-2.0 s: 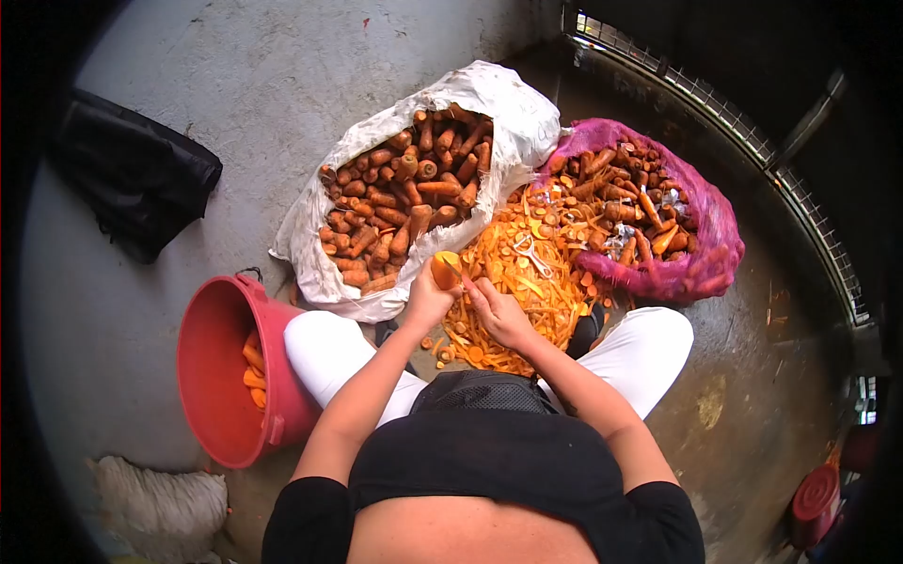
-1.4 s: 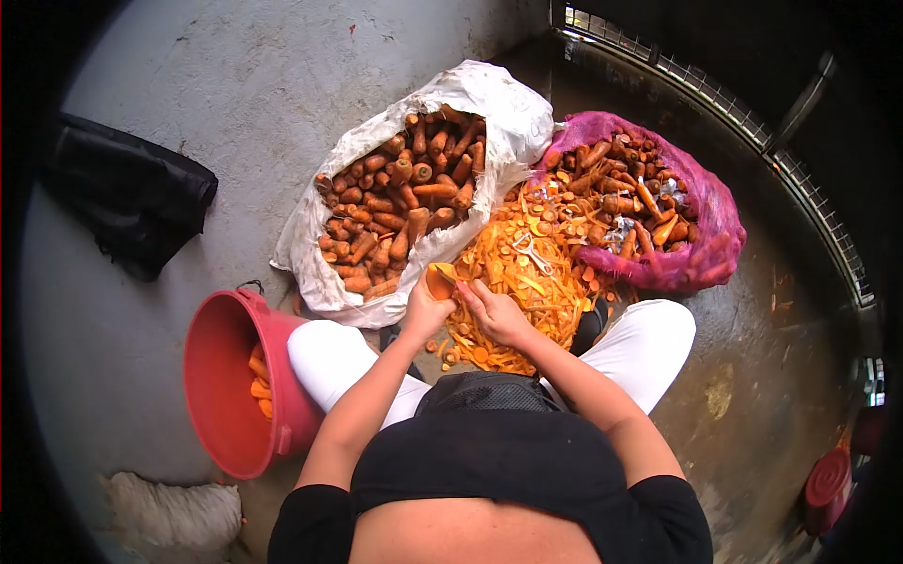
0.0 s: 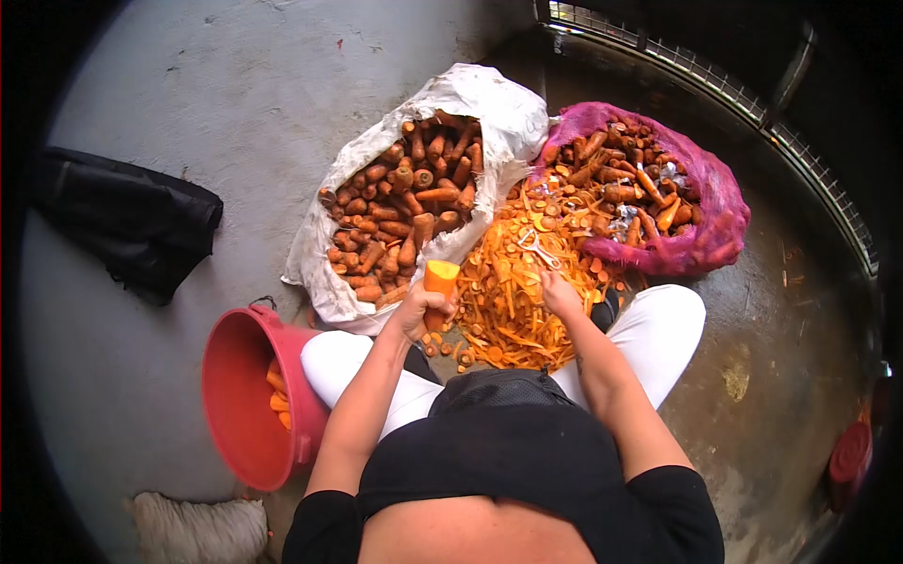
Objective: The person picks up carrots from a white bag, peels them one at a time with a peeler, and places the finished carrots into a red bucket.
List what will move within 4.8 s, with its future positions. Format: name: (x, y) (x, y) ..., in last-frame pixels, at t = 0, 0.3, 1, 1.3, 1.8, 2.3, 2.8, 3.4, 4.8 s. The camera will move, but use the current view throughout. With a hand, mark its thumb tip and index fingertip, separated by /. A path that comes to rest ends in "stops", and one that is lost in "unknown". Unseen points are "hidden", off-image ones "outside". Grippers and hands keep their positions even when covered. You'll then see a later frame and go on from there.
short peeled carrot: (437, 293) (437, 291) (433, 293) (317, 293) hidden hidden hidden hidden hidden
large thick carrot: (422, 230) (422, 230) (422, 230) (422, 230) (422, 230) (422, 230) (422, 230) (413, 245) (458, 242)
pink-handled knife: (542, 272) (515, 271) (512, 273) (511, 280) (507, 289) (499, 293) (432, 219) (411, 210) (453, 201)
left hand: (448, 302)/(453, 283) (413, 257)/(450, 267) (407, 260)/(437, 268) (283, 273)/(300, 262) (243, 340)/(224, 339) (344, 233)/(343, 235) (356, 231)/(349, 232) (335, 226)/(333, 230) (421, 222)/(411, 209)
right hand: (540, 271)/(548, 275) (515, 268)/(516, 290) (508, 270)/(514, 288) (504, 276)/(514, 289) (502, 287)/(518, 301) (489, 300)/(504, 300) (425, 230)/(438, 221) (406, 227)/(415, 207) (454, 202)/(459, 218)

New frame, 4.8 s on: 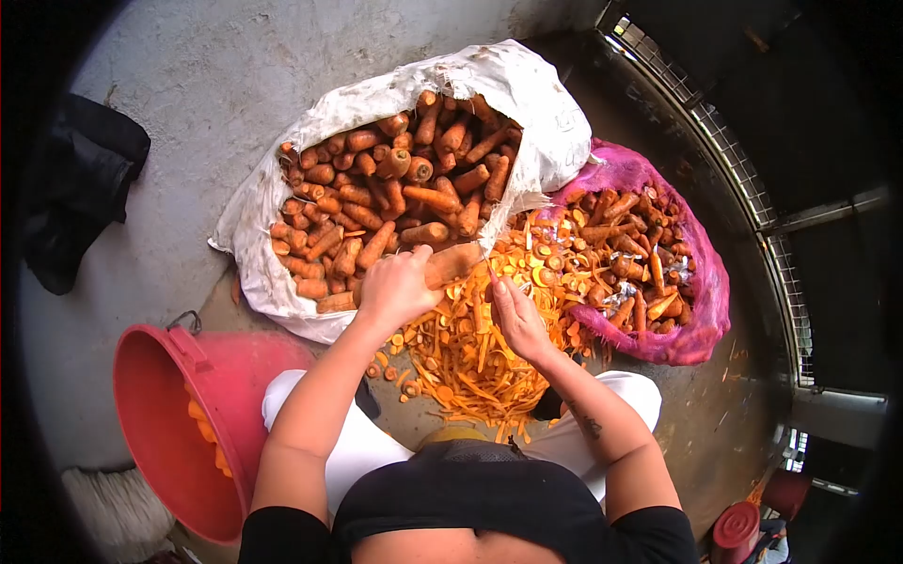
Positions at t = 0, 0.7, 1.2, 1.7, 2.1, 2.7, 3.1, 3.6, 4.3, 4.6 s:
large thick carrot: (440, 268) (444, 267) (402, 264) (418, 276) (416, 277) (404, 283) (411, 280) (404, 275) (415, 281) (416, 293)
pink-handled knife: (492, 278) (478, 285) (496, 268) (479, 295) (482, 285) (481, 294) (480, 294) (501, 274) (481, 296) (497, 284)
left hand: (435, 288)/(423, 261) (438, 287)/(423, 258) (423, 265)/(418, 238) (456, 288)/(444, 260) (448, 290)/(438, 263) (449, 295)/(442, 268) (450, 294)/(441, 269) (447, 293)/(435, 269) (449, 295)/(441, 269) (463, 308)/(454, 287)
right hand: (498, 286)/(491, 301) (484, 293)/(484, 311) (501, 276)/(496, 286) (488, 312)/(496, 309) (487, 301)/(496, 301) (490, 313)/(498, 312) (489, 310)/(491, 313) (506, 291)/(500, 288) (488, 311)/(490, 312) (499, 287)/(499, 297)

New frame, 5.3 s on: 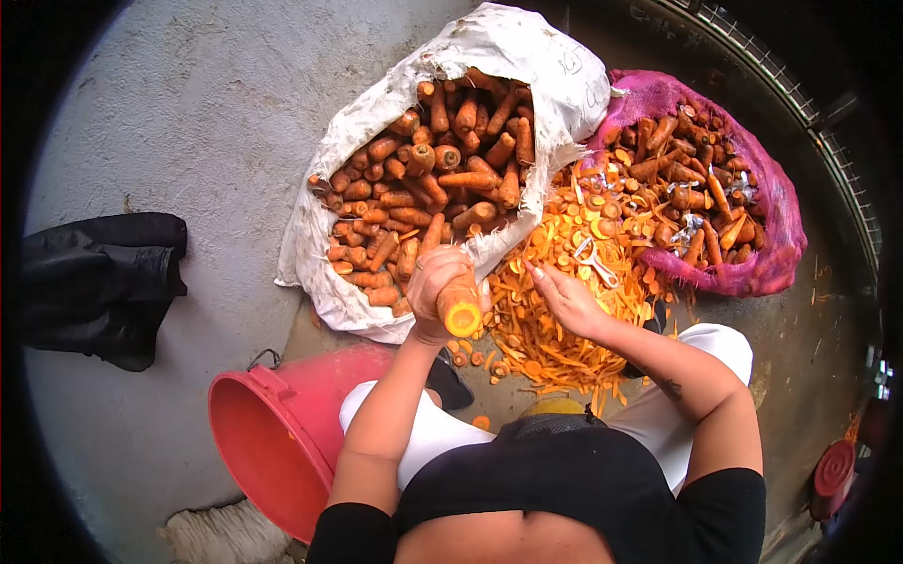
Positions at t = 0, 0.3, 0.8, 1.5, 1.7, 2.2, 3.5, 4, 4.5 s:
large thick carrot: (457, 302) (474, 281) (478, 264) (472, 266) (468, 273) (457, 286) (472, 306) (493, 340) (537, 352)
pink-handled knife: (529, 268) (526, 286) (518, 265) (512, 268) (511, 268) (569, 284) (589, 288) (589, 288) hidden
white Y-shaped peeler: (594, 261) (594, 261) (594, 261) (594, 261) (594, 261) (594, 261) (587, 215) (613, 229) (570, 380)
left hand: (486, 282)/(465, 265) (488, 276)/(471, 256) (489, 279)/(471, 254) (478, 282)/(461, 253) (478, 286)/(461, 260) (479, 271)/(461, 256) (447, 266)/(494, 275) (464, 318)/(524, 307) (513, 325)/(553, 322)
right hand: (536, 273)/(527, 266) (534, 300)/(535, 295) (527, 280)/(532, 283) (523, 279)/(514, 271) (522, 279)/(514, 271) (572, 295)/(585, 299) (594, 231)/(589, 241) (635, 199)/(623, 230) (569, 332)/(593, 346)

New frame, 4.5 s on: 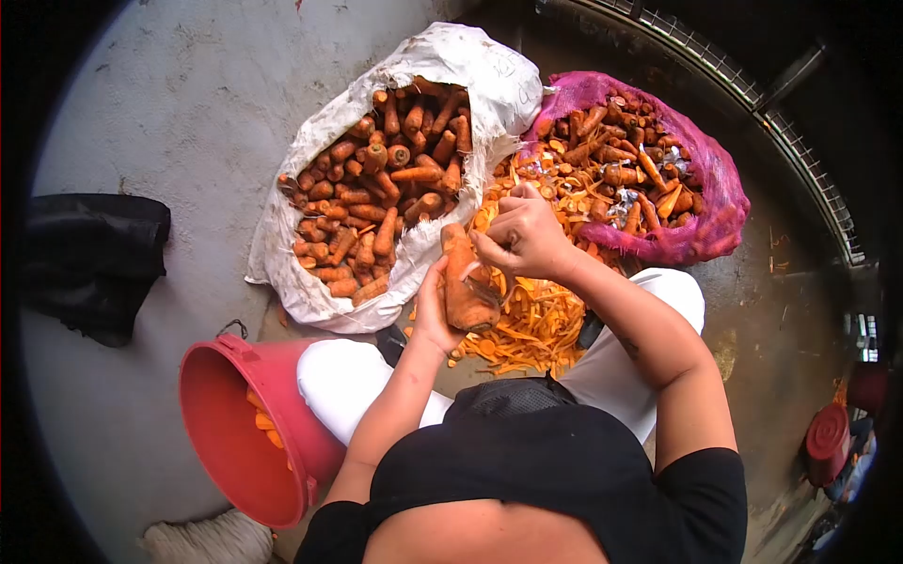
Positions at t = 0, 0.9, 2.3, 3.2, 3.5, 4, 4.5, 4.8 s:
large thick carrot: (466, 282) (469, 294) (453, 267) (451, 265) (458, 270) (455, 268) (458, 269) (457, 279)
white Y-shaped peeler: (484, 276) (478, 289) (469, 294) (468, 286) (472, 293) (493, 162) (469, 290) (467, 254)
right hand: (478, 236)/(504, 252) (468, 253)/(490, 262) (451, 256)/(478, 258) (457, 247)/(479, 253) (458, 251)/(485, 257) (515, 150)/(525, 169) (459, 251)/(487, 259) (467, 216)/(489, 227)

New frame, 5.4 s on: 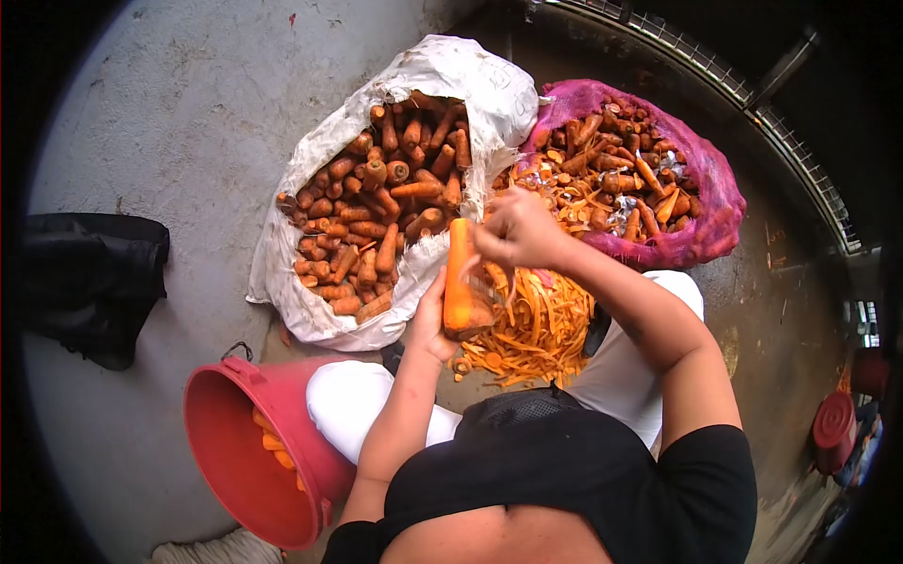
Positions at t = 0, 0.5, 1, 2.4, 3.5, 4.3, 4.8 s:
large thick carrot: (464, 282) (471, 294) (460, 281) (472, 277) (474, 280) (470, 283) (483, 298)
white Y-shaped peeler: (484, 276) (482, 274) (495, 208) (484, 311) (485, 314) (479, 296) (513, 193)
left hand: (442, 265)/(474, 264) (454, 268)/(486, 275) (431, 261)/(470, 261) (453, 261)/(484, 257) (455, 267)/(486, 265) (448, 263)/(481, 267) (459, 278)/(498, 280)
right hand: (479, 236)/(503, 249) (480, 229)/(502, 243) (498, 172)/(502, 194) (470, 268)/(500, 277) (472, 267)/(500, 278) (470, 255)/(494, 264) (518, 167)/(533, 183)

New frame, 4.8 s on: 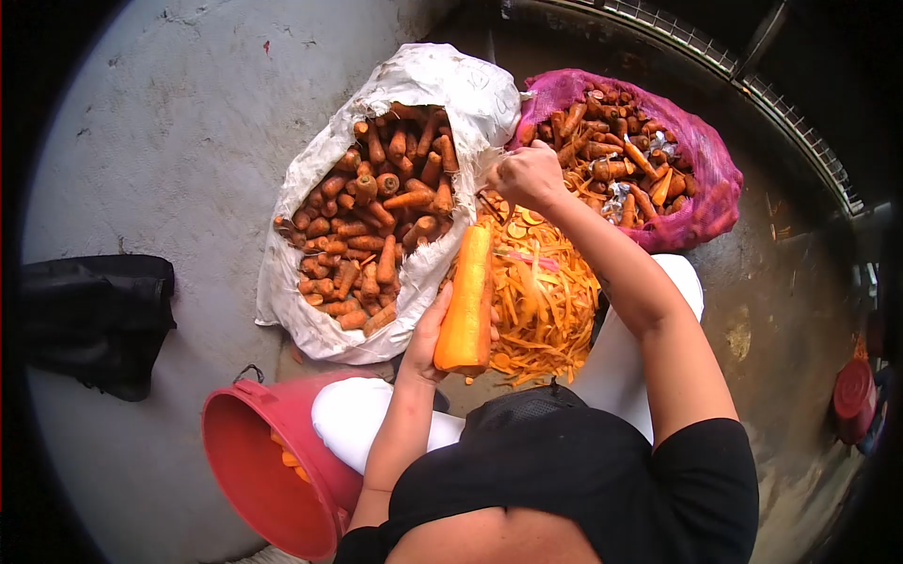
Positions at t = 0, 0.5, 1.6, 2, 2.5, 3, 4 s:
white Y-shaped peeler: (494, 195) (471, 313) (475, 320) (491, 203) (471, 313) (491, 205) (467, 231)
left hand: (442, 286)/(483, 284) (434, 275)/(465, 274) (438, 275)/(470, 273) (440, 290)/(477, 292) (431, 277)/(466, 274) (447, 288)/(488, 289) (437, 290)/(471, 289)
right hand: (496, 168)/(513, 182) (452, 275)/(478, 278) (454, 286)/(479, 285) (489, 173)/(508, 190) (458, 274)/(480, 279) (488, 176)/(508, 190) (461, 193)/(481, 207)

